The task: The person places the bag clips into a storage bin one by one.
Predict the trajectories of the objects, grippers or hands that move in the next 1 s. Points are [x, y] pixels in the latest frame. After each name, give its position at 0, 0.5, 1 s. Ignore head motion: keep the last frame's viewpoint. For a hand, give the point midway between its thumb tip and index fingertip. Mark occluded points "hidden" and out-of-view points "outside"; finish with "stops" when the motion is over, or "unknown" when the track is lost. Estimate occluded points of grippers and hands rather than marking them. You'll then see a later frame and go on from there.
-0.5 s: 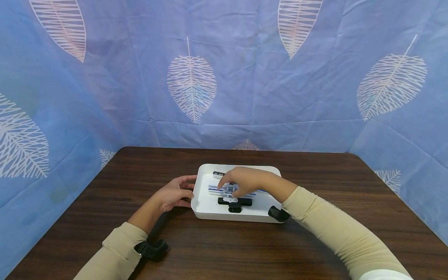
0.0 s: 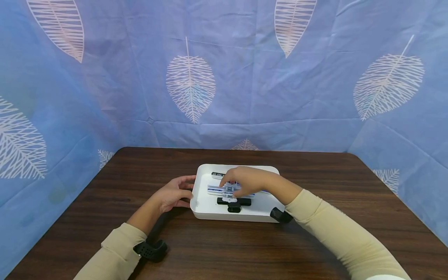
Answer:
right hand: [231, 191] [239, 192] [252, 188]

